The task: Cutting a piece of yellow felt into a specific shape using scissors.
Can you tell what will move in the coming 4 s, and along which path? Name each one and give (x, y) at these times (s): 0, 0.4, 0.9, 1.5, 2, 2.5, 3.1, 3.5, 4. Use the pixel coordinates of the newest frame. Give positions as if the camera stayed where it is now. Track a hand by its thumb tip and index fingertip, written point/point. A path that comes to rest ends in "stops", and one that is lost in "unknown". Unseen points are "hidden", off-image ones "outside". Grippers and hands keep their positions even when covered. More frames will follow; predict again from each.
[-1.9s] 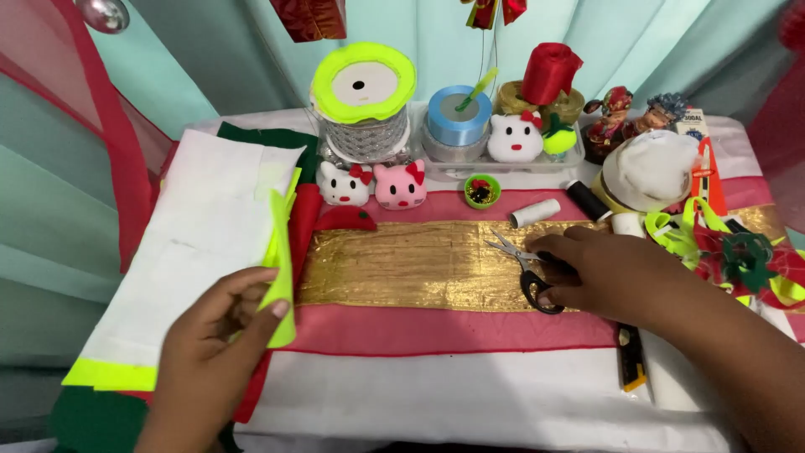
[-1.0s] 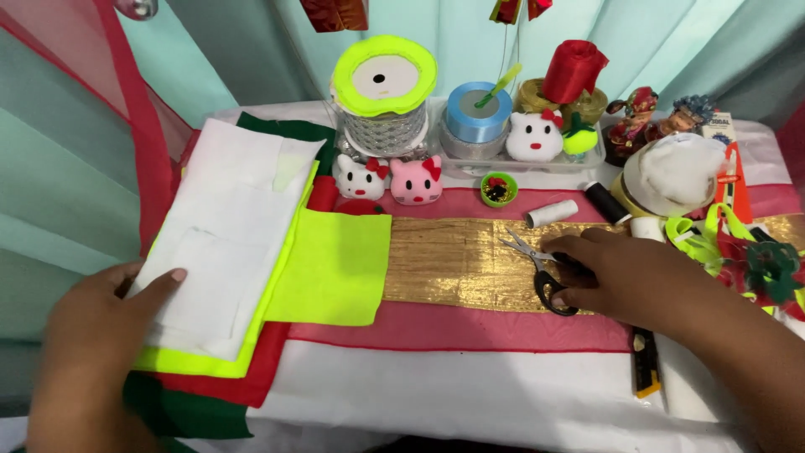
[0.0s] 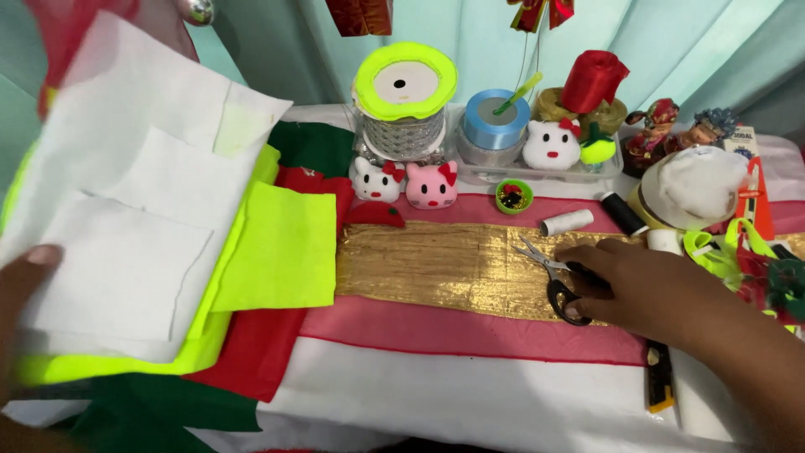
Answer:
small neon yellow felt piece: (283, 249) (300, 254) (309, 256) (211, 235) (234, 219) (346, 242) (331, 256) (323, 255) (298, 235)
large neon yellow felt sheet: (170, 361) (112, 314) stops
white felt sheet: (138, 195) (205, 243) stops
left hand: (64, 247)/(34, 245) (150, 270)/(97, 240) (282, 301)/(287, 241) (165, 258)/(149, 255) (216, 257)/(200, 246) (367, 293)/(377, 275) (350, 320)/(359, 295) (323, 323)/(338, 294) (288, 299)/(273, 291)

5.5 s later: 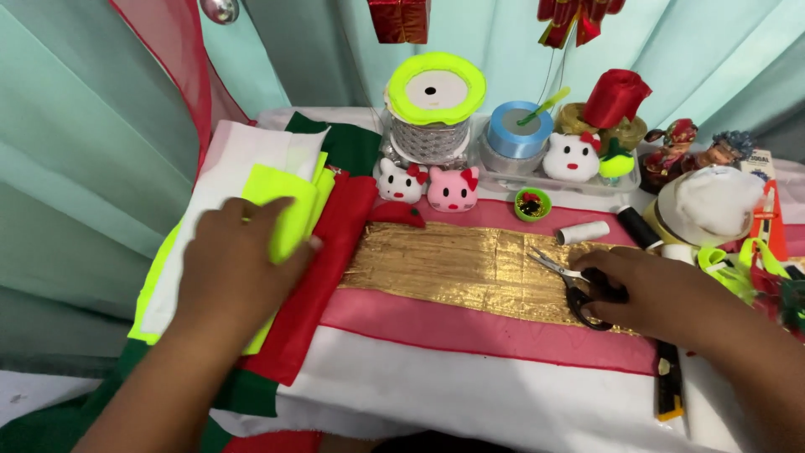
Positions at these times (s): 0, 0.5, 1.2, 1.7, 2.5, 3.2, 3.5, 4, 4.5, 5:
small neon yellow felt piece: (282, 204) (276, 209) (275, 230) (288, 220) (223, 215) (331, 238) (344, 252) (357, 247) (232, 226) (293, 225)
black-handled scissors: (572, 279) (571, 278) (572, 280) (573, 278) (574, 280) (568, 286) (570, 289) (568, 290) (562, 291) (545, 291)
left hand: (316, 241)/(288, 201) (289, 228)/(267, 198) (275, 240)/(222, 207) (277, 232)/(257, 221) (180, 221)/(173, 187) (341, 315)/(339, 267) (346, 326)/(355, 277) (330, 291)/(324, 287) (227, 266)/(211, 266) (312, 289)/(296, 301)
right hand: (592, 312)/(575, 266) (590, 309)/(572, 265) (590, 312)/(574, 268) (588, 310)/(575, 269) (597, 305)/(577, 273) (596, 312)/(569, 275) (597, 315)/(568, 276) (594, 316)/(564, 279) (593, 316)/(561, 276) (568, 322)/(545, 278)

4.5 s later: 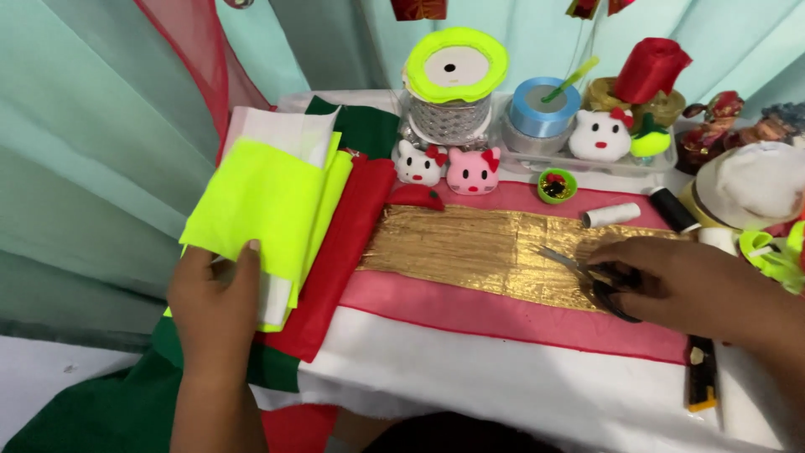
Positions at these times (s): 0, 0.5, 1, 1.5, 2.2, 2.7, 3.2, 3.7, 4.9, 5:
small neon yellow felt piece: (255, 205) (314, 204) (372, 211) (358, 255) (356, 254) (357, 250) (355, 250) (358, 249) (378, 241) (377, 241)
black-handled scissors: (589, 274) (571, 274) (385, 342) (329, 315) (329, 299) (331, 296) (338, 300) (336, 299) (339, 272) (339, 272)
left hand: (252, 244)/(237, 244) (333, 267)/(317, 279) (381, 229)/(346, 240) (396, 228)/(367, 246) (390, 224)/(358, 251) (393, 220)/(361, 242) (393, 216)/(355, 244) (395, 215)/(359, 244) (395, 223)/(377, 242) (393, 223)/(377, 243)
right hand: (623, 300)/(588, 259) (595, 305)/(571, 261) (376, 386)/(395, 338) (300, 319)/(336, 321) (297, 298)/(328, 296) (303, 303)/(322, 303) (300, 304)/(326, 299) (297, 302)/(329, 309) (296, 261)/(326, 304) (296, 264)/(326, 304)

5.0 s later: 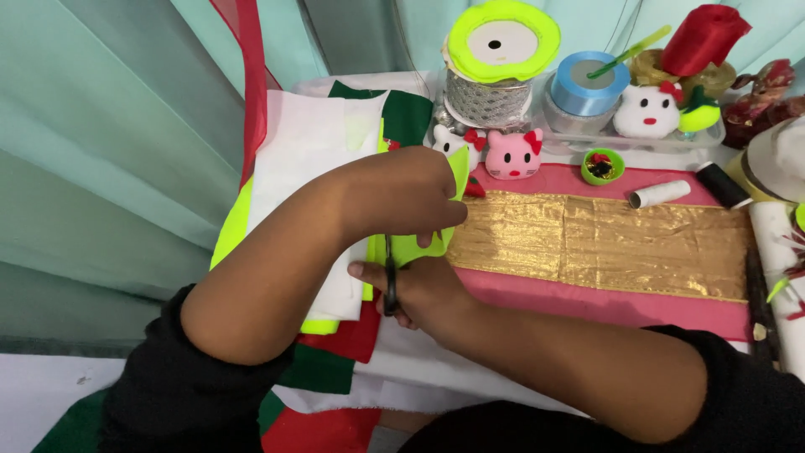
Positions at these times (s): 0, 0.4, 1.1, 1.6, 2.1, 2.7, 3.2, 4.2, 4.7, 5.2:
small neon yellow felt piece: (438, 237) (437, 230) (445, 206) (454, 157) (440, 172) (467, 171) (468, 167) (634, 347) (612, 343) (619, 343)
black-handled scissors: (390, 271) (390, 257) (388, 247) (393, 231) (402, 277) (394, 229) (445, 291) (739, 191) (683, 203) (759, 185)
black thread spool: (722, 185) (722, 185) (722, 185) (722, 185) (722, 185) (722, 185) (722, 185) (753, 170) (773, 160) outside
left hand: (454, 217)/(434, 239) (462, 212)/(430, 229) (476, 174)/(443, 205) (472, 185)/(428, 205) (450, 134)/(401, 137) (480, 126)/(421, 130) (461, 173)/(435, 203) (632, 283)/(626, 271) (608, 280)/(600, 271) (598, 292)/(593, 276)
right hand: (347, 265)/(378, 305) (351, 240)/(378, 268) (345, 224)/(374, 235) (368, 209)/(381, 223) (355, 276)/(396, 310) (353, 208)/(396, 228) (442, 286)/(440, 316) (744, 217)/(732, 163) (708, 222)/(684, 180) (784, 215)/(754, 175)

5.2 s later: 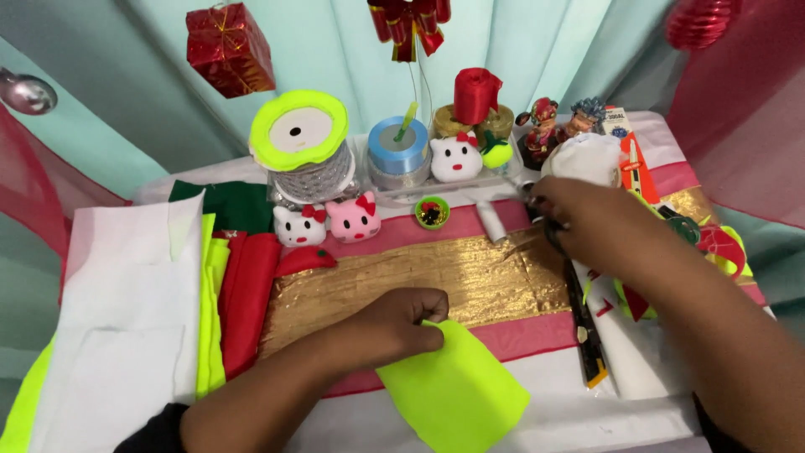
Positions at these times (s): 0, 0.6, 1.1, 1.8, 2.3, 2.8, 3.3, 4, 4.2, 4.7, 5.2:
small neon yellow felt piece: (455, 388) (453, 382) (455, 380) (452, 383) (454, 339) (457, 334) (466, 321) (491, 314) (491, 318) (468, 321) (457, 324)
black-handled scissors: (538, 211) (580, 206) (492, 232) (513, 212) (515, 206) (497, 231) (513, 228) (523, 220) (520, 220) (511, 249) (510, 279)
white thread spool: (491, 221) (491, 221) (491, 221) (491, 221) (491, 221) (477, 213) (474, 215) (486, 206) stops
black thread spool: (532, 201) (532, 201) (532, 201) hidden hidden (488, 200) (487, 210) (503, 204) stops
small green cup of beads: (431, 213) (431, 213) (431, 213) (431, 213) (431, 213) (431, 213) (432, 215) (464, 202) stops
left hand: (432, 341)/(423, 327) (433, 337)/(422, 322) (433, 335)/(422, 322) (436, 323)/(430, 317) (428, 306)/(423, 303) (429, 299)/(418, 293) (445, 280)/(432, 273) (483, 267)/(468, 263) (477, 280)/(463, 275) (419, 318)/(402, 313) (430, 316)/(419, 310)
right hand: (560, 234)/(535, 203) (566, 201)/(562, 175) (496, 243)/(492, 211) (513, 218)/(514, 186) (515, 225)/(520, 189) (490, 250)/(491, 212) (496, 246)/(493, 213) (505, 238)/(503, 206) (506, 238)/(504, 202) (477, 277)/(474, 245) (494, 311)/(484, 290)

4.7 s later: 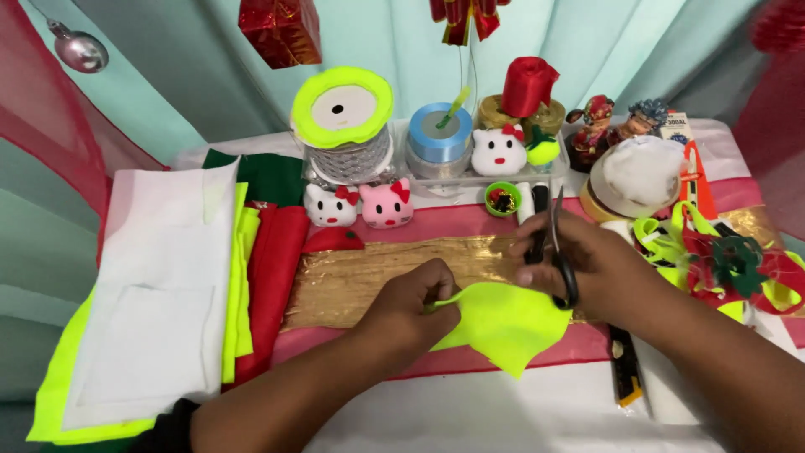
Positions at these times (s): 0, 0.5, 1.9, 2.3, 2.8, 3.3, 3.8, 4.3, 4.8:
small neon yellow felt piece: (503, 322) (490, 323) (506, 350) (506, 350) (510, 352) stops
black-handled scissors: (557, 252) (550, 283) (543, 274) (542, 277) (547, 278) (545, 278) (545, 282) (544, 280) (552, 275)
red felt half-circle piece: (332, 240) (332, 240) hidden (347, 240) (365, 242) (463, 219) (462, 206) (456, 211) (450, 216)
left hand: (451, 313)/(434, 305) (464, 312)/(453, 305) (370, 251)/(377, 235) (313, 257)/(313, 245) (347, 256)/(346, 242) (427, 217)/(433, 217) (432, 202)/(435, 204) (438, 200)/(443, 195) (482, 266)/(476, 246)
right hand: (517, 277)/(516, 243) (528, 314)/(520, 291) (527, 310)/(524, 295) (526, 313)/(523, 297) (531, 316)/(528, 299) (533, 314)/(529, 297) (533, 319)/(525, 299) (532, 317)/(526, 299) (532, 311)/(525, 288)

